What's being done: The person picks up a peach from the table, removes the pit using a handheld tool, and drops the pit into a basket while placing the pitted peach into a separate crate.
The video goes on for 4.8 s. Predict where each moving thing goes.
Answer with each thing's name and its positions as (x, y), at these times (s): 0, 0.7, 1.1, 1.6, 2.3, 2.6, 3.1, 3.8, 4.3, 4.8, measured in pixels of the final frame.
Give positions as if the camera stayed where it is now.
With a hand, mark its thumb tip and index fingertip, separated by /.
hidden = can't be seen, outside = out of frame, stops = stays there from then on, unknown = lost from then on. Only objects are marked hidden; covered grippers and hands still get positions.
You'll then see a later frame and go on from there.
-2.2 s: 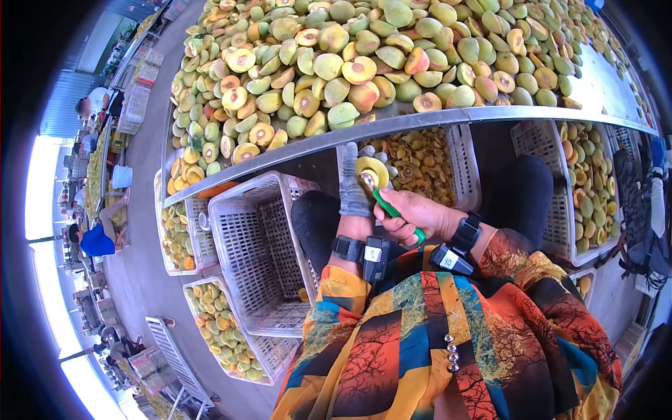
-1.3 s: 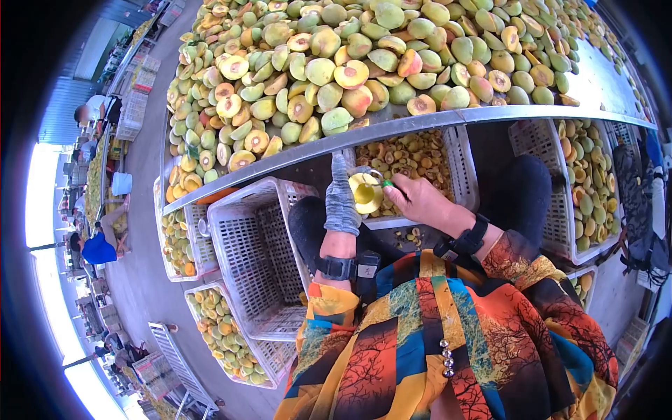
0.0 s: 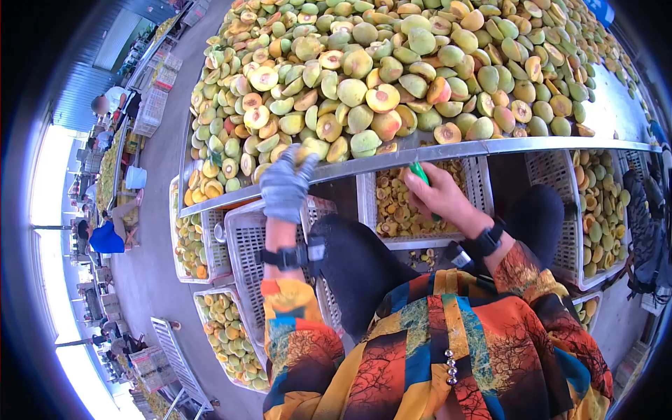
green-handled pitting tool: (419, 173) (408, 201) (412, 205) (407, 223) (409, 214) (409, 220) (403, 227) (405, 238) (413, 205) (411, 205)
yellow peach half: (309, 152) (381, 197) (397, 197) (399, 216) (403, 204) (404, 216) (401, 217) (402, 214) (380, 209) (394, 215)
left hand: (315, 159)/(295, 149) (351, 177)/(377, 173) (369, 179)/(391, 171) (394, 184)/(403, 188) (382, 177)/(394, 174) (400, 184)/(408, 191) (393, 190)/(405, 199) (382, 184)/(400, 196) (355, 185)/(376, 178) (373, 184)/(390, 186)
right hand: (406, 181)/(408, 184) (415, 208)/(422, 204) (415, 210)/(425, 216) (406, 230)/(416, 231) (408, 218)/(417, 225) (409, 225)/(414, 226) (404, 226)/(410, 250) (403, 229)/(407, 252) (410, 209)/(412, 222) (410, 211)/(419, 214)

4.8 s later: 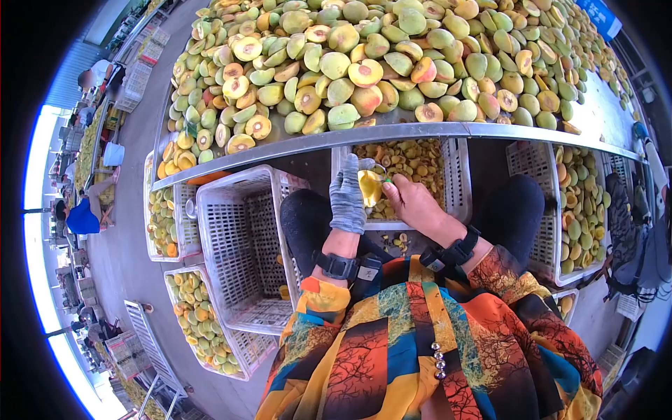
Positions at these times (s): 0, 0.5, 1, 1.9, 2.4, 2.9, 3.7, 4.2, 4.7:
green-handled pitting tool: (386, 181) (404, 172) (391, 176) (392, 186) (390, 186) (389, 204) (385, 216) (381, 209) (381, 212)
yellow peach half: (369, 188) (237, 217) (243, 222) (253, 231) stops
yellow peach half: (239, 145) (239, 145) (241, 134) (360, 177) (373, 181) (378, 190) (370, 203) (372, 191) (375, 192)
left hand: (348, 157)/(366, 161) (247, 207)/(236, 199) (247, 138)/(233, 129) (316, 157)/(354, 152) (348, 156)/(365, 150) (378, 157)/(385, 160) (382, 166)/(387, 183) (356, 155)/(373, 168) (362, 158)/(376, 174)
right hand: (385, 187)/(394, 191) (402, 178)/(417, 178) (382, 189)/(394, 175) (391, 194)/(398, 200) (392, 196)/(405, 197) (388, 216)/(402, 211) (392, 235)/(394, 228) (377, 233)/(376, 228) (374, 235)/(371, 232)

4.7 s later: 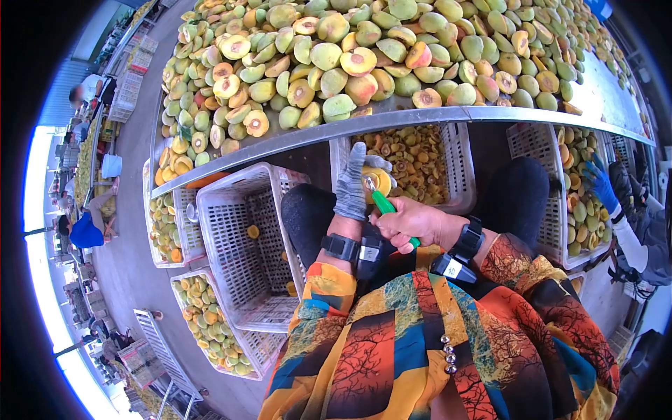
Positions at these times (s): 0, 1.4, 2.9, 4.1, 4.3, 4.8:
green-handled pitting tool: (383, 203) (415, 155) (375, 178) (374, 187) (382, 204) (394, 173)
yellow peach half: (376, 183) (333, 212) hidden hidden hidden hidden
green-yellow peach half: (289, 118) (289, 118) (358, 163) (365, 171) (369, 177) (338, 171)
left hand: (360, 148)/(376, 164) (323, 191)/(319, 180) (316, 138)/(356, 141) (343, 137)/(368, 151) (348, 137)/(371, 159) (312, 144)/(338, 152)
right hand: (378, 227)/(374, 224) (416, 165)/(426, 165) (378, 187)/(392, 187) (380, 189)/(387, 217) (382, 193)/(385, 225) (398, 172)/(395, 194)

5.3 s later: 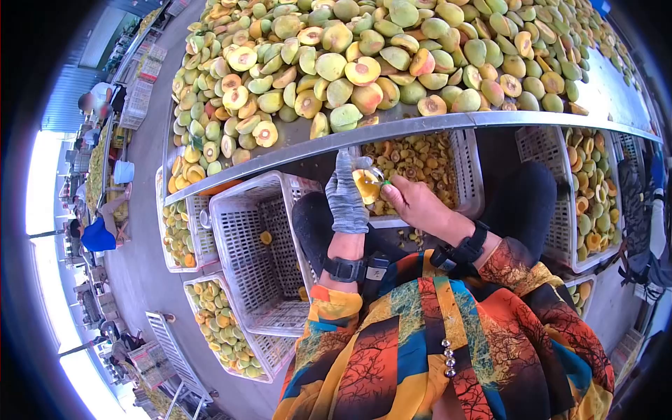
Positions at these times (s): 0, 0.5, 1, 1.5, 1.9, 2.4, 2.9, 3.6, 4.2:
green-handled pitting tool: (385, 184) (417, 176) (421, 172) (385, 170) (386, 184) (382, 190) (377, 202) (399, 177) (383, 188)
green-yellow peach half: (366, 186) (336, 210) (309, 232) (286, 252) stops
yellow peach half: (242, 156) (242, 156) (259, 119) (361, 183) (363, 182) (371, 179) (368, 190) (348, 188) (367, 194)
left hand: (340, 156)/(361, 159) (269, 224)/(249, 215) (279, 118)/(257, 110) (331, 166)/(358, 156) (342, 163)/(358, 159) (350, 161)/(362, 151) (352, 153)/(377, 173) (315, 166)/(345, 167) (353, 171)/(360, 169)
right hand: (385, 190)/(395, 193) (413, 184)/(425, 177) (415, 184)/(423, 169) (366, 186)/(370, 181) (392, 190)/(404, 190) (385, 196)/(394, 202) (381, 206)/(390, 227) (397, 182)/(404, 185) (386, 195)/(398, 193)

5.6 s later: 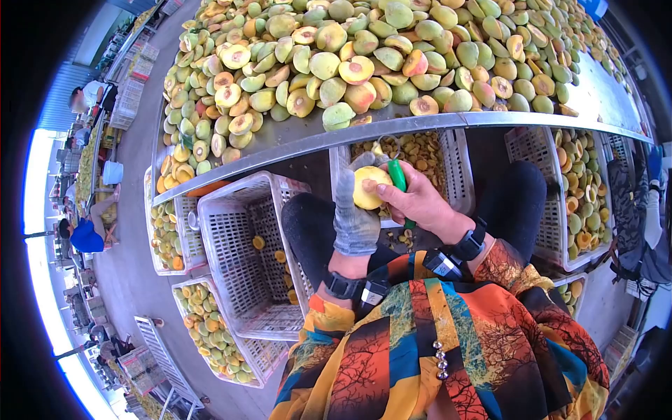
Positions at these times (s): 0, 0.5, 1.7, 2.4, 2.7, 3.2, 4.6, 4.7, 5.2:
green-handled pitting tool: (397, 175) (384, 189) (383, 203) (385, 209) (399, 193) (422, 189) (385, 209) (383, 208) (380, 212)
yellow peach half: (371, 188) (366, 183) (377, 189) (372, 183) (376, 169) (390, 174) (375, 184) (375, 182) (372, 188)
left hand: (342, 175)/(367, 156) (330, 163)/(357, 156) (372, 156)/(381, 165) (359, 151)/(369, 152) (322, 136)/(387, 140) (361, 140)/(389, 132) (368, 150)/(383, 165) (358, 149)/(379, 160) (360, 152)/(384, 163)
right hand: (378, 184)/(382, 182) (389, 195)/(397, 196) (384, 203)/(388, 228) (383, 196)/(383, 228) (396, 180)/(396, 214) (420, 174)/(425, 206) (384, 197)/(386, 227) (382, 193)/(380, 224) (379, 203)/(379, 232)

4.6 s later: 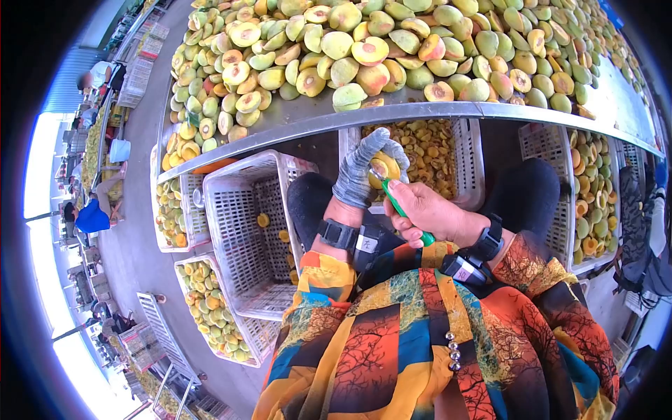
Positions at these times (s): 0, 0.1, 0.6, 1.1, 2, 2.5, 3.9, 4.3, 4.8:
green-handled pitting tool: (392, 196) (390, 195) (387, 199) (394, 195) (390, 173) (423, 158) (393, 177) (390, 188) (385, 191)
yellow peach half: (383, 169) (383, 168) (380, 173) (385, 163) (374, 179) hidden hidden hidden hidden
pale green peach half: (350, 97) (350, 97) (350, 97) (350, 97) (350, 97) (350, 97) (373, 169) (381, 177) (379, 176)
left hand: (378, 134)/(393, 150) (368, 133)/(389, 145) (370, 135)/(393, 148) (367, 131)/(391, 142) (354, 155)/(373, 158) (271, 185)/(247, 171) (348, 153)/(370, 147) (367, 153)/(376, 151) (369, 145)/(379, 150)
right hand: (392, 183)/(392, 215) (390, 180)/(386, 212) (386, 189)/(385, 220) (393, 179)/(388, 208) (391, 177)/(399, 184) (418, 167)/(430, 163) (399, 183)/(409, 191) (397, 193)/(403, 198) (388, 196)/(393, 216)

